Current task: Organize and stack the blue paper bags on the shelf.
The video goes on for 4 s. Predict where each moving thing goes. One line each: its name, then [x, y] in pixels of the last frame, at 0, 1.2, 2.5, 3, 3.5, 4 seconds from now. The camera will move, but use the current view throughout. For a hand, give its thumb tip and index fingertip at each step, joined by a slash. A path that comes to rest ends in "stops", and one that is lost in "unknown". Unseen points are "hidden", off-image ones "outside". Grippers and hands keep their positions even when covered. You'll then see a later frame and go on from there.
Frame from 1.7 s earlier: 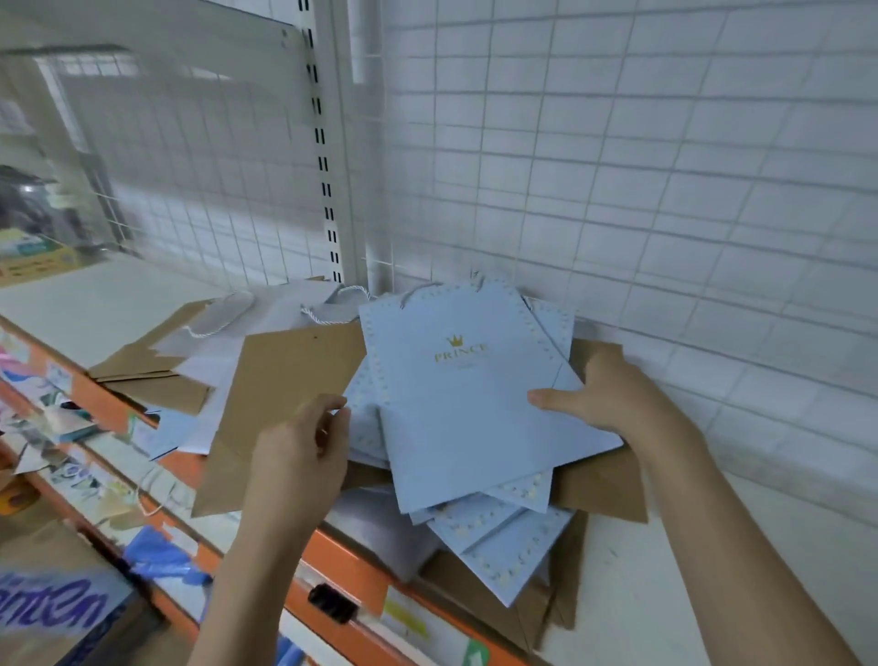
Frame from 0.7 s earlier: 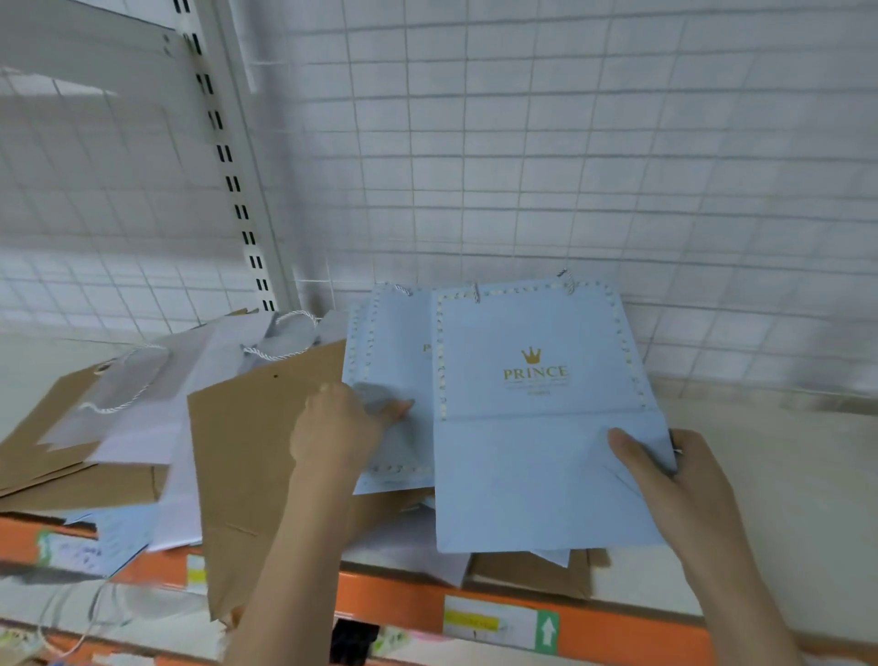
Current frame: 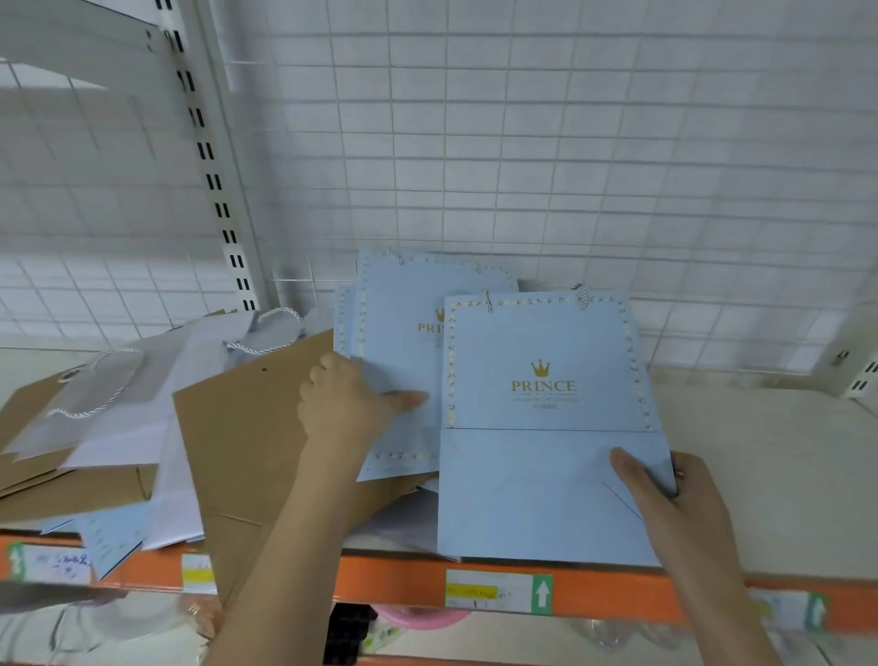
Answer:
light blue PRINCE paper bag: [549, 426] outside outside hidden hidden hidden
light blue PRINCE paper bag: [418, 364] [803, 449] outside outside outside outside
left hand: [421, 389]/[343, 361] [760, 450]/[717, 438] outside outside outside outside
right hand: [615, 453]/[625, 459] outside outside outside outside outside

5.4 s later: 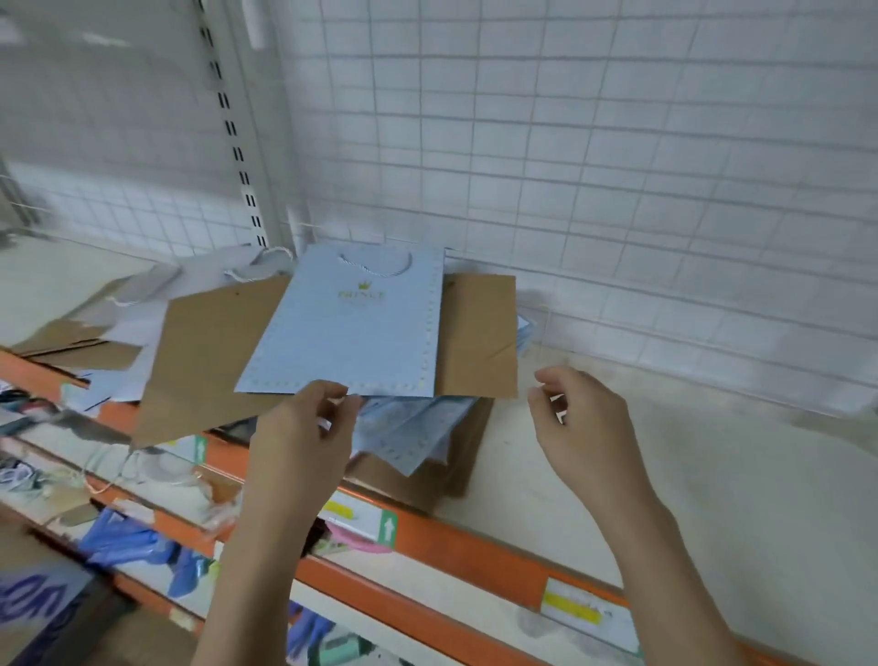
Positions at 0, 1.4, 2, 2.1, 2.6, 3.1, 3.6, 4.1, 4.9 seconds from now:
light blue PRINCE paper bag: [354, 323] [339, 352] [374, 319] [419, 338] [876, 589] outside outside outside outside
brown kraft paper bag: [213, 354] [216, 357] [209, 294] [252, 306] [607, 451] [683, 475] [814, 504] [835, 555] [808, 526]
left hand: [350, 391]/[345, 388] [214, 384]/[157, 365] [174, 306]/[145, 274] [222, 314]/[187, 281] [567, 438]/[556, 388] [664, 460]/[642, 419] [788, 487]/[774, 450] [829, 547]/[800, 503] outside
right hand: [536, 384]/[532, 369] [361, 376]/[440, 334] [407, 354]/[472, 326] [459, 368]/[531, 344] outside outside outside outside outside

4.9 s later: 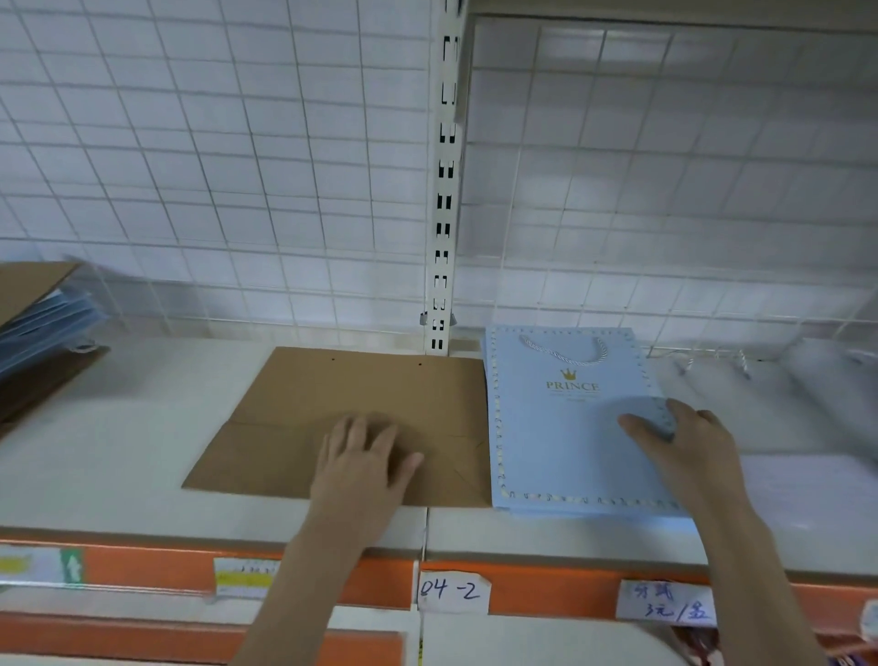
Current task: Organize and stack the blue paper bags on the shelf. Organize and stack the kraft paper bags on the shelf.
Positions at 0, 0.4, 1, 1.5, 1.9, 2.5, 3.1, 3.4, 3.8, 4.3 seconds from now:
brown kraft paper bag: [357, 426] [355, 424] [373, 412] stops
left hand: [420, 440]/[390, 413] [421, 457]/[398, 411] [281, 429]/[276, 416] outside outside outside outside outside outside outside
right hand: [627, 416]/[663, 405] [632, 417]/[663, 404] [466, 419]/[484, 412] [93, 426]/[118, 407] outside/[14, 345] outside outside outside outside outside

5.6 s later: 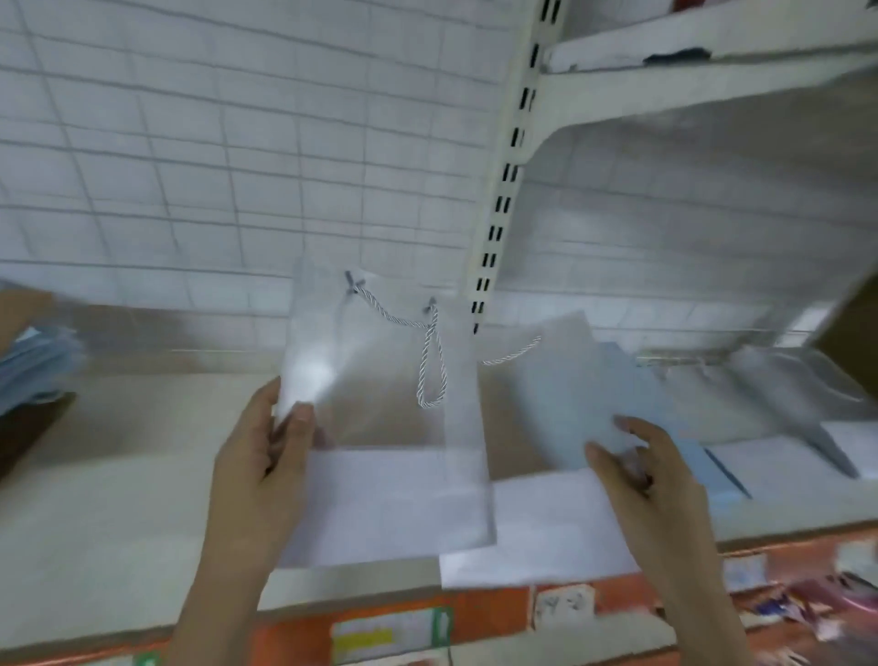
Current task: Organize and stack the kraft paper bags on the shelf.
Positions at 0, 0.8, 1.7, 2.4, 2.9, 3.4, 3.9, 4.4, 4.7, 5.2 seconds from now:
frosted translucent gift bag: [387, 419] [616, 415] [743, 426] [731, 430] stops
frosted translucent gift bag: [542, 453] [757, 453] outside [846, 416] [877, 412] hidden hidden hidden hidden hidden
left hand: [306, 406]/[326, 394] [557, 398]/[571, 389] [712, 413]/[681, 414] [696, 426]/[672, 425] [720, 411]/[693, 412] [343, 578]/[329, 552] outside outside outside outside
right hand: [588, 446]/[604, 424] [802, 445]/[810, 428] outside outside [808, 420]/[808, 405] [565, 460]/[557, 434] [202, 504]/[211, 465] outside outside outside

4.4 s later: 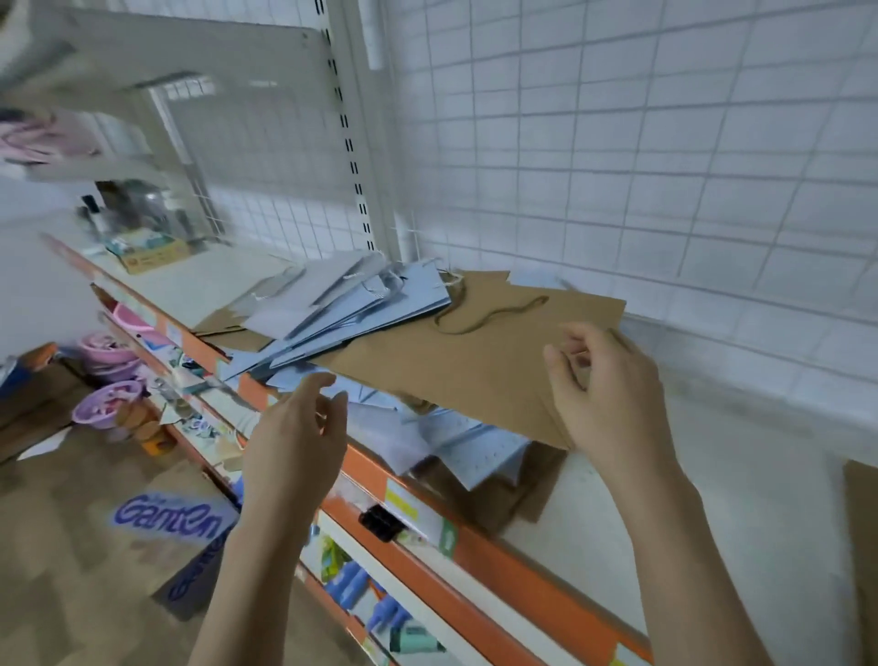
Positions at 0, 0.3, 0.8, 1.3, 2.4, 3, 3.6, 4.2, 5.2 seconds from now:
frosted translucent gift bag: hidden hidden [274, 277] [310, 288] [286, 292] [345, 312] [537, 484] [872, 654] outside
frosted translucent gift bag: hidden hidden [298, 324] [298, 324] [316, 290] [440, 380] [730, 614] outside hidden
left hand: [340, 387]/[331, 370] [264, 366]/[263, 362] [224, 296]/[229, 298] [271, 303]/[256, 304] [244, 292]/[237, 270] [287, 266]/[289, 261] [488, 365]/[490, 347] [777, 474]/[796, 428] outside
right hand: [550, 347]/[558, 327] [400, 325]/[412, 300] [308, 295]/[325, 279] [315, 302]/[336, 291] [351, 265]/[352, 263] [501, 369]/[516, 361] [801, 612]/[815, 623] outside unknown

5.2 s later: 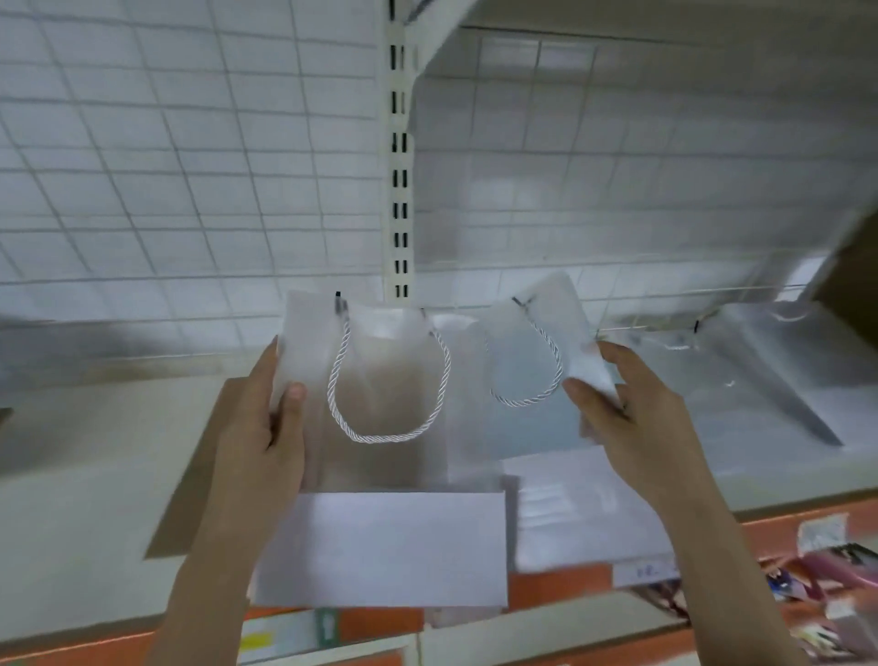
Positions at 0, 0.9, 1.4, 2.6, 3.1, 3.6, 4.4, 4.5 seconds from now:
frosted translucent gift bag: [384, 453] [631, 431] [730, 386] [683, 403] [679, 399] [679, 399] hidden hidden
frosted translucent gift bag: [556, 433] [773, 433] outside [815, 383] [873, 375] hidden hidden hidden
left hand: [299, 380]/[288, 330] [574, 369]/[546, 335] [677, 334]/[649, 308] [652, 364]/[622, 364] [668, 376]/[640, 372] [269, 664]/[273, 657] outside outside
right hand: [568, 379]/[583, 349] [790, 384]/[793, 361] outside [851, 357]/[854, 354] [821, 372]/[813, 362] [504, 505]/[500, 478] outside outside

